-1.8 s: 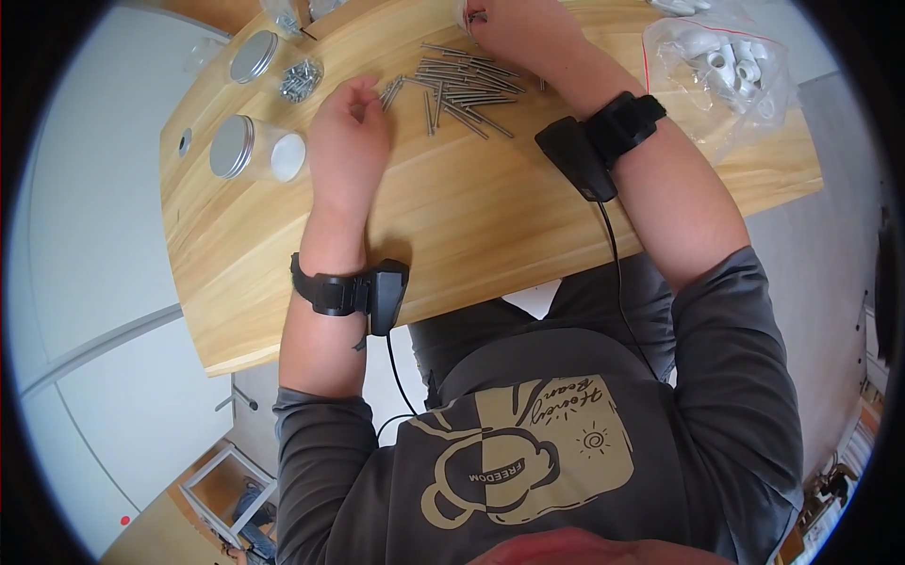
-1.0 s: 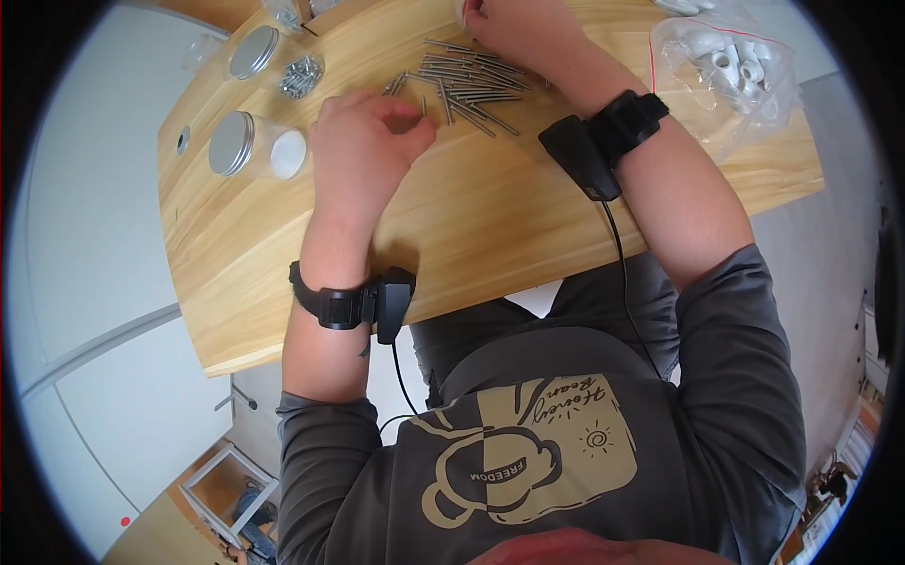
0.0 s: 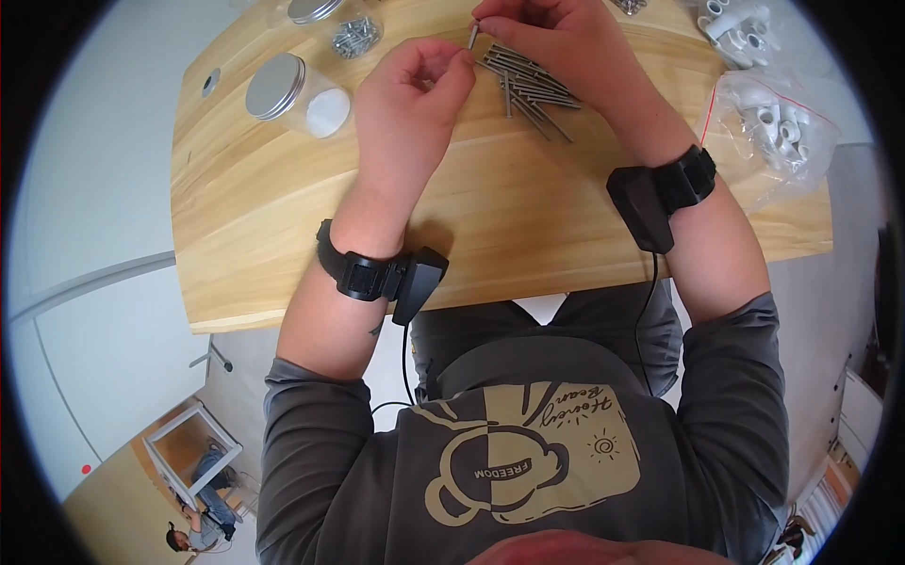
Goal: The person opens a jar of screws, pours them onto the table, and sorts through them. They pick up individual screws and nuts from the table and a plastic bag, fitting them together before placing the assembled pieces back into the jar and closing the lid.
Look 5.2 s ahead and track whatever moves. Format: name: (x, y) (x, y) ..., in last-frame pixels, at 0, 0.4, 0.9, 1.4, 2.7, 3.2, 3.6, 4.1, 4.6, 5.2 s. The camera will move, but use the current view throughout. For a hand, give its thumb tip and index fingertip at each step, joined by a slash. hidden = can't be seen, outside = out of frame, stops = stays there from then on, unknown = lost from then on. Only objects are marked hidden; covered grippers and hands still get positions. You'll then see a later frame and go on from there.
long steel screw: (471, 41) (463, 39) (459, 45) (447, 51) (464, 50) (460, 45) (448, 36) (445, 37) (436, 36) (480, 92)
small steel nut: (477, 24) (474, 23) (477, 29) (478, 35) (487, 37) (484, 29) (467, 22) (462, 23) (453, 22) (507, 102)
left hand: (468, 58)/(462, 58) (466, 59)/(461, 44) (463, 58)/(460, 43) (454, 53)/(458, 42) (456, 54)/(467, 51) (453, 47)/(473, 49) (436, 42)/(460, 50) (434, 42)/(456, 51) (425, 45)/(442, 47) (452, 67)/(443, 57)
right hand: (487, 30)/(485, 22) (485, 32)/(479, 25) (484, 41)/(480, 32) (484, 45)/(480, 38) (486, 42)/(493, 52) (488, 20)/(483, 33) (482, 36)/(470, 24) (487, 48)/outside outside/(554, 5) (560, 20)/(558, 23)

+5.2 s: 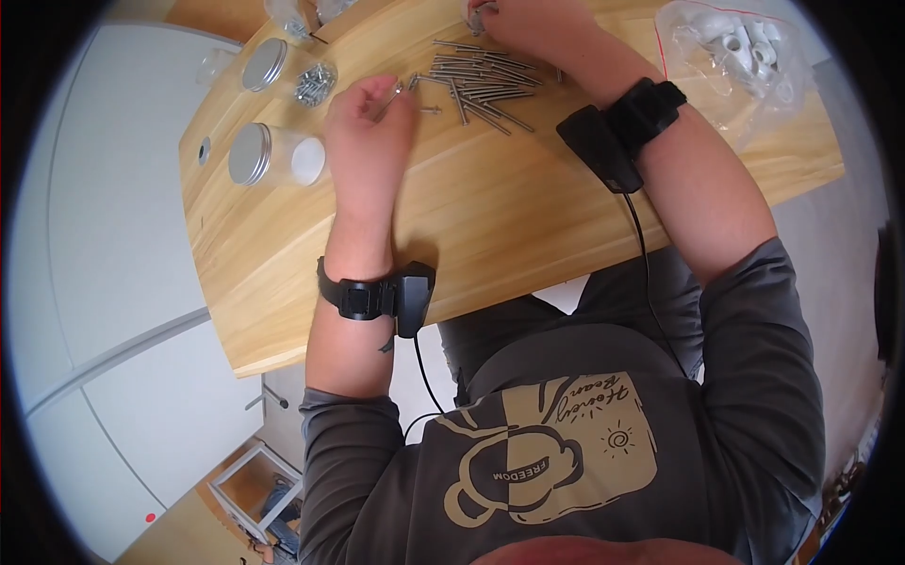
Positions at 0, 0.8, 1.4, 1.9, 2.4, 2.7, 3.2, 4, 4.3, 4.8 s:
long steel screw: (458, 102) (400, 112) (377, 66) (390, 66) (407, 73) (417, 66) (380, 66) (398, 66) stops
left hand: (398, 92)/(389, 84) (422, 102)/(414, 102) (369, 81)/(369, 66) (369, 83)/(383, 72) (382, 84)/(392, 75) (399, 86)/(399, 70) (386, 83)/(392, 69) (400, 83)/(404, 73) stops
right hand: (487, 12)/(490, 15) (485, 16)/(486, 19) (482, 20)/(488, 23) (478, 25)/(486, 29) (480, 23)/(487, 27) (480, 28)/(488, 32) (475, 19)/(484, 17) (404, 51)/(401, 48) (404, 49)/(401, 44) (410, 58)/(406, 52)

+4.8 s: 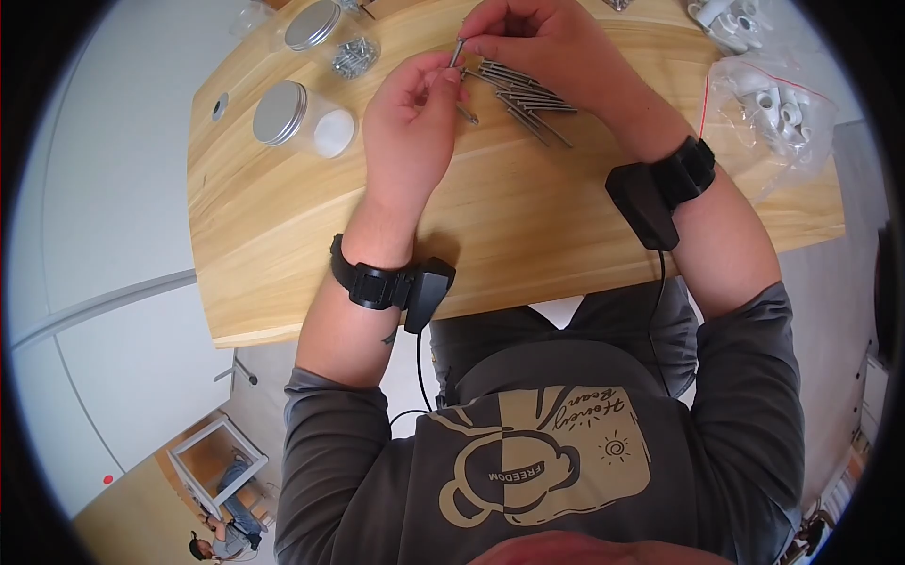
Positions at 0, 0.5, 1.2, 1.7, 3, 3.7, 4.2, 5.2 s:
long steel screw: (457, 55) (460, 58) (459, 70) (459, 77) (437, 60) (447, 89) hidden hidden
long steel screw: (529, 127) (529, 127) (529, 127) (529, 127) (529, 127) (529, 127) (523, 123) (460, 48)
small steel nut: (461, 40) (469, 43) (472, 59) hidden (444, 49) (467, 84) hidden hidden
left hand: (453, 73)/(459, 61) (453, 73)/(460, 61) (455, 76)/(464, 61) (451, 74)/(463, 64) (432, 72)/(437, 66) (458, 97)/(459, 81) (502, 129)/(511, 115) (445, 71)/(452, 55)
right hand: (473, 50)/(470, 44) (475, 57)/(472, 47) (477, 51)/(494, 55) (464, 70)/(490, 67) outside/(542, 2) (543, 32)/(544, 34) (542, 28)/(546, 33) (483, 37)/(473, 27)

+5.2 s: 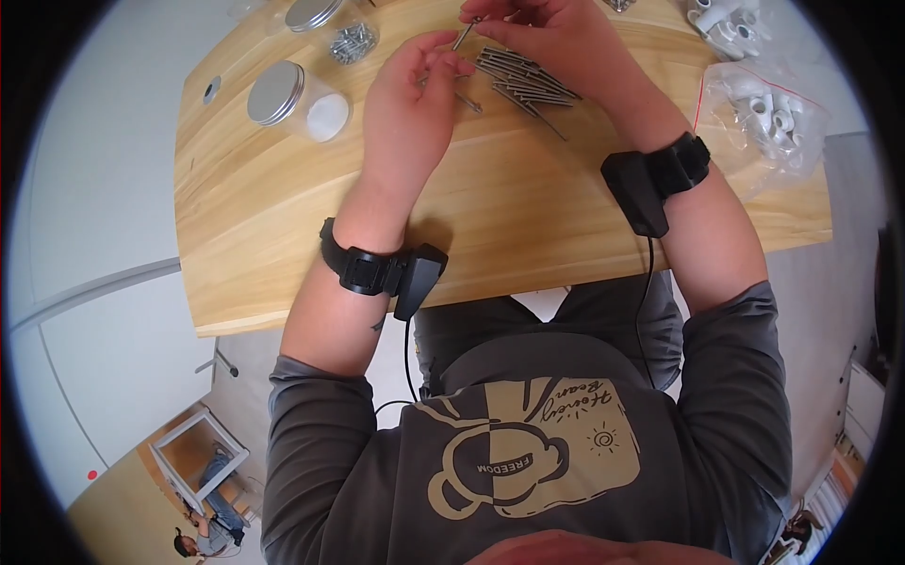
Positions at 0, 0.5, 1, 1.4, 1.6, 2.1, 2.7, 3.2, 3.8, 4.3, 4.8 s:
long steel screw: (462, 37) (461, 35) (453, 48) (460, 42) (452, 40) (444, 42) (432, 55) (441, 70) hidden hidden hidden
long steel screw: hidden hidden hidden hidden hidden hidden hidden hidden hidden (516, 111) (457, 35)
small steel nut: (474, 20) (472, 19) (465, 41) (473, 30) (464, 27) (455, 29) (451, 43) (459, 61) hidden hidden hidden
left hand: (447, 58)/(454, 43) (444, 53)/(455, 36) (443, 60)/(457, 42) (447, 58)/(458, 44) (440, 55)/(450, 43) (435, 55)/(443, 43) (433, 59)/(437, 51) (435, 75)/(434, 70) (486, 106)/(500, 91) (490, 110)/(496, 99) (442, 51)/(442, 48)
right hand: (488, 27)/(478, 17) (481, 28)/(470, 18) (485, 37)/(488, 38) (494, 9)/(474, 3) (491, 33)/(470, 21) (509, 20)/(516, 37) outside (548, 15)/(544, 19) (539, 21)/(543, 25) (540, 21)/(544, 25) (547, 20)/(552, 23)

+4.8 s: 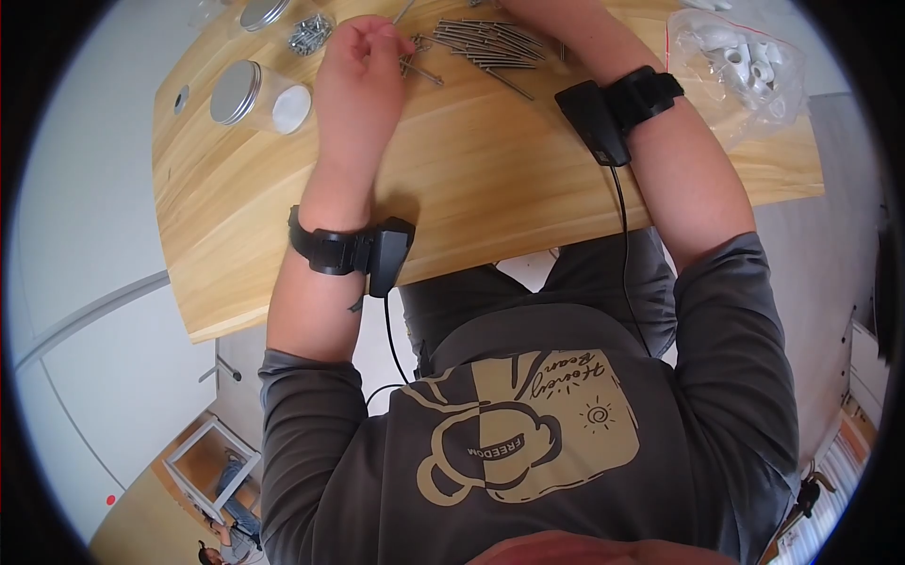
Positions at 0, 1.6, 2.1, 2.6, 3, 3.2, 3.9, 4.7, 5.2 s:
long steel screw: (404, 11) (401, 9) (403, 8) (405, 17) (416, 17) (417, 19) (397, 6) (402, 6) (404, 31)
small steel nut: hidden outside outside (413, 2) outside (430, 3) outside outside (417, 20)
left hand: (390, 29)/(392, 27) (387, 31)/(396, 28) (388, 31)/(396, 27) (394, 34)/(400, 29) (400, 35)/(407, 29) (401, 36)/(407, 30) (381, 28)/(391, 24) (385, 30)/(395, 26) (386, 44)/(384, 45)
right hand: outside outside outside outside/(425, 2) outside/(444, 14) outside/(445, 7) outside outside outside

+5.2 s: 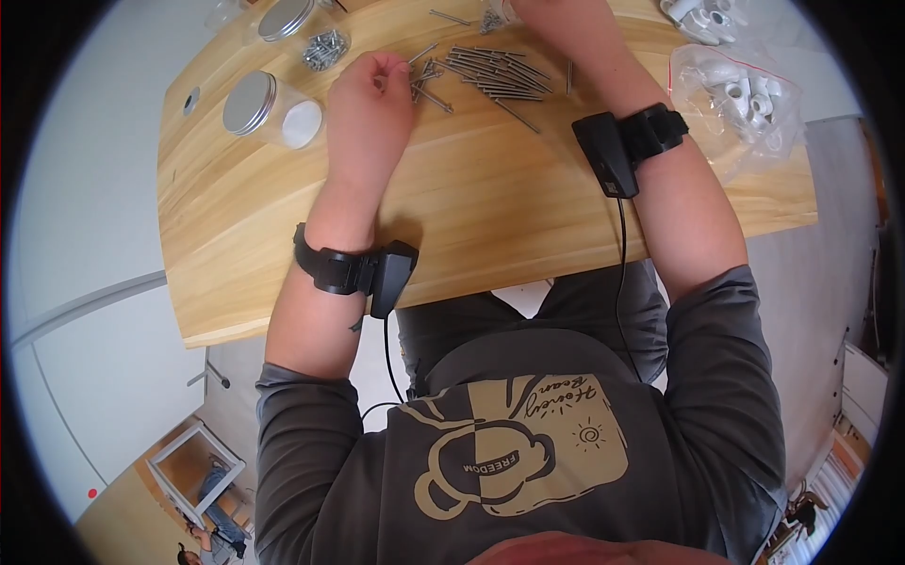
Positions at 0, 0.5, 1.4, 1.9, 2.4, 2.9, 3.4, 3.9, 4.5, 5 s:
long steel screw: (420, 55) (415, 77) hidden hidden hidden hidden hidden hidden hidden hidden
long steel screw: (518, 116) (518, 116) (518, 116) (518, 116) (518, 116) (515, 122) (430, 85) (432, 34) (429, 36) (425, 38)
left hand: (402, 67)/(400, 68) (401, 80)/(405, 69) (416, 85)/(418, 59) (417, 87)/(414, 56) (459, 98)/(477, 82) (476, 130)/(498, 110) (448, 84)/(448, 77) (413, 55)/(417, 54) stops
right hand: outside (515, 9)/(521, 16) (517, 14)/(522, 17) (519, 12)/(528, 18) (515, 7)/(519, 13) outside outside/(499, 0) (454, 22)/(458, 18) (447, 27)/(452, 22) (445, 29)/(449, 26)

